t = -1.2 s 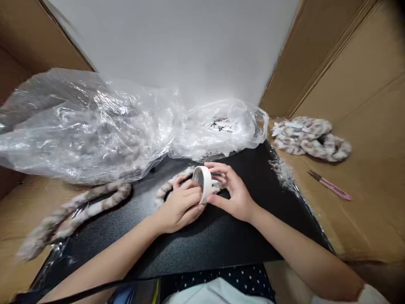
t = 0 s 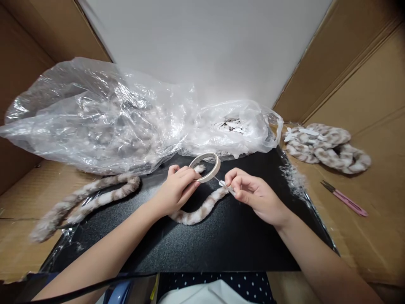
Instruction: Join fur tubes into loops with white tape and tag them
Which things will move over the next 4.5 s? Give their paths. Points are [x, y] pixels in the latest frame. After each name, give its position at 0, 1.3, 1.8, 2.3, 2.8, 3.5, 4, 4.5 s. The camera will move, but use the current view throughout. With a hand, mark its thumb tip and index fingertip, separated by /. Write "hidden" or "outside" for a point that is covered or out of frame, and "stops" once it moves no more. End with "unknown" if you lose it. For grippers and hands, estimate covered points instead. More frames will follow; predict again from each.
white tape roll: [205, 167] [196, 179] [205, 183] [171, 166] stops
spotted fur tube: [182, 217] [182, 217] [182, 217] [169, 201] [169, 207] stops
strip of white tape: hidden hidden hidden [262, 164] [252, 160] [256, 158] [241, 189] [249, 195]
left hand: [196, 182]/[198, 185] [199, 188]/[182, 206] [203, 189]/[192, 202] [220, 200]/[210, 193] [223, 192]/[219, 198] [221, 195]/[215, 210] [221, 192]/[216, 208] [219, 185]/[211, 200]
right hand: [235, 189]/[239, 196] [209, 197]/[209, 200] [243, 242]/[239, 248] [249, 192]/[267, 162] [238, 185]/[259, 152] [235, 182]/[263, 152] [227, 197]/[242, 193] [252, 183]/[246, 184]

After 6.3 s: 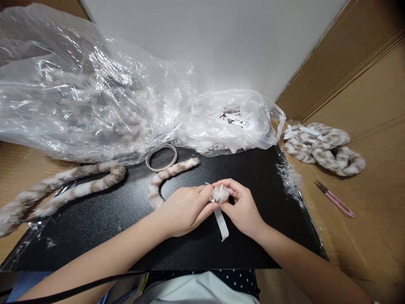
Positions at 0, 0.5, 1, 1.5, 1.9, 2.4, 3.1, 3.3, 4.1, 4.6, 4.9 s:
spotted fur tube: [156, 203] [156, 200] [169, 199] [173, 198] [170, 195] [172, 198] [169, 202] [168, 200] [167, 201] [174, 205] [176, 205]
strip of white tape: [221, 222] [206, 213] [240, 223] [216, 188] [221, 184] [220, 188] [215, 192] [212, 201] [210, 207] [215, 238] [243, 232]
left hand: [218, 204]/[211, 206] [212, 192]/[203, 204] [219, 217]/[227, 209] [218, 213]/[227, 209] [219, 202]/[221, 207] [223, 199]/[212, 206] [222, 200]/[209, 203] [219, 201]/[206, 203] [219, 199]/[208, 202] [222, 228]/[229, 232] [222, 231]/[229, 229]
right hand: [215, 201]/[213, 191] [231, 182]/[232, 171] [214, 197]/[222, 211] [214, 198]/[217, 200] [221, 192]/[220, 194] [222, 198]/[227, 203] [222, 200]/[221, 206] [224, 204]/[219, 209] [227, 211]/[222, 210] [215, 201]/[217, 209] [219, 217]/[228, 242]

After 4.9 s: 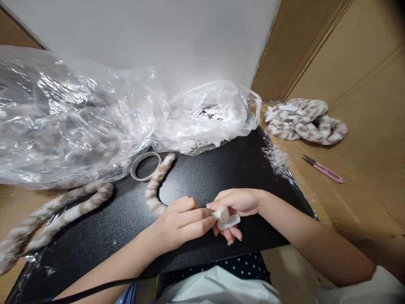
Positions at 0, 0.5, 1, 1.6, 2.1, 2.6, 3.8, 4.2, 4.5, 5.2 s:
spotted fur tube: [158, 209] [155, 207] [154, 206] [153, 207] [152, 210] [151, 210] [148, 209] [146, 209] [145, 207] [154, 231]
strip of white tape: [230, 221] [204, 187] [207, 182] [208, 187] [206, 197] [202, 198] [203, 197] [204, 195] [204, 191] [199, 202]
left hand: [208, 224]/[216, 221] [203, 215]/[211, 211] [206, 205]/[206, 207] [207, 204]/[204, 205] [204, 201]/[202, 204] [200, 195]/[198, 198] [203, 199]/[199, 192] [198, 198]/[202, 197] [195, 196]/[201, 184] [200, 202]/[200, 207]
right hand: [203, 212]/[218, 234] [199, 198]/[204, 197] [201, 189]/[205, 192] [203, 197]/[211, 195] [207, 193]/[203, 200] [203, 194]/[201, 203] [211, 197]/[208, 196] [205, 200]/[207, 197] [206, 197]/[208, 194] [210, 208]/[202, 212]

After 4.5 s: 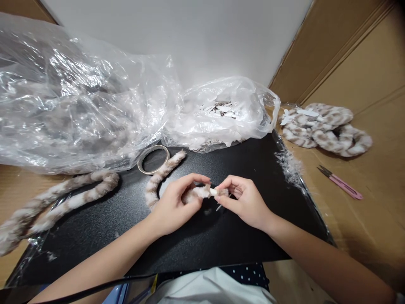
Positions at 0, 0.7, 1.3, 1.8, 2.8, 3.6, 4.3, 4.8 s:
spotted fur tube: [152, 203] [160, 230] [160, 232] [164, 231] [169, 232] [164, 232] [159, 233] [144, 216]
strip of white tape: [213, 193] [207, 204] [207, 205] [208, 203] [212, 205] [210, 207] [207, 207] [208, 210]
left hand: [203, 196]/[210, 185] [209, 203]/[208, 209] [213, 204]/[207, 211] [209, 203]/[208, 211] [209, 189]/[212, 211] [209, 204]/[209, 211] [210, 201]/[206, 213] [210, 202]/[207, 217]
right hand: [215, 199]/[217, 195] [219, 211]/[212, 215] [213, 210]/[209, 210] [210, 207]/[211, 209] [213, 203]/[220, 200] [219, 214]/[215, 223] [210, 213]/[210, 208] [210, 212]/[214, 216]

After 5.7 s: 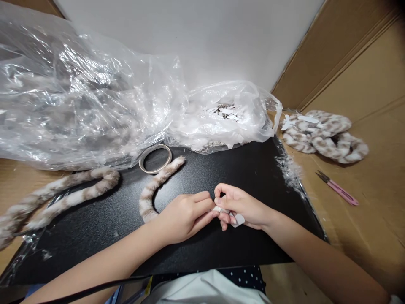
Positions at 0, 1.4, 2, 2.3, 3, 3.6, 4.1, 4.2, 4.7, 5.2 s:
spotted fur tube: [150, 217] [179, 237] [178, 240] [177, 239] [178, 240] [158, 216] stops
strip of white tape: [217, 209] [215, 195] hidden hidden hidden hidden hidden hidden hidden hidden
pink thread snips: [337, 188] [337, 188] [337, 188] [336, 182] [258, 198] [227, 202] stops
left hand: [216, 214]/[213, 220] [215, 201]/[208, 197] [214, 201]/[219, 196] [217, 204]/[220, 186] [218, 205]/[222, 190] [217, 208]/[223, 191] stops
right hand: [211, 199]/[217, 201] [220, 195]/[217, 193] [297, 177]/[292, 172] [327, 181]/[329, 180] [250, 197]/[244, 192] [219, 204]/[223, 196] [219, 203]/[223, 196] [219, 203]/[223, 197] stops

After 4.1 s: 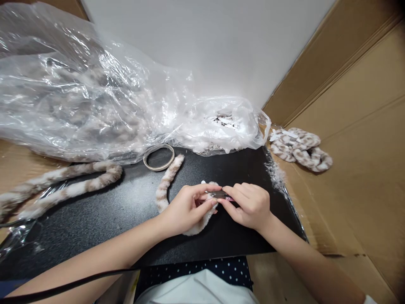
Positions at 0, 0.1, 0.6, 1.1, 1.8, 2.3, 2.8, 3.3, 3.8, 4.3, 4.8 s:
left hand: [219, 203]/[223, 189] [218, 203]/[223, 190] [217, 202]/[221, 191] [218, 204]/[222, 191] [218, 202]/[220, 189] [217, 202]/[218, 188] [214, 201]/[217, 188] [217, 203]/[216, 205] [214, 200]/[221, 200] [219, 204]/[219, 207] [219, 205]/[220, 204]
right hand: [220, 197]/[223, 192] [220, 197]/[223, 193] [220, 197]/[223, 196] [218, 198]/[222, 195] [219, 197]/[222, 195] [215, 199]/[220, 196] [216, 197]/[220, 196] [219, 199]/[222, 197] [220, 199]/[222, 198] stops

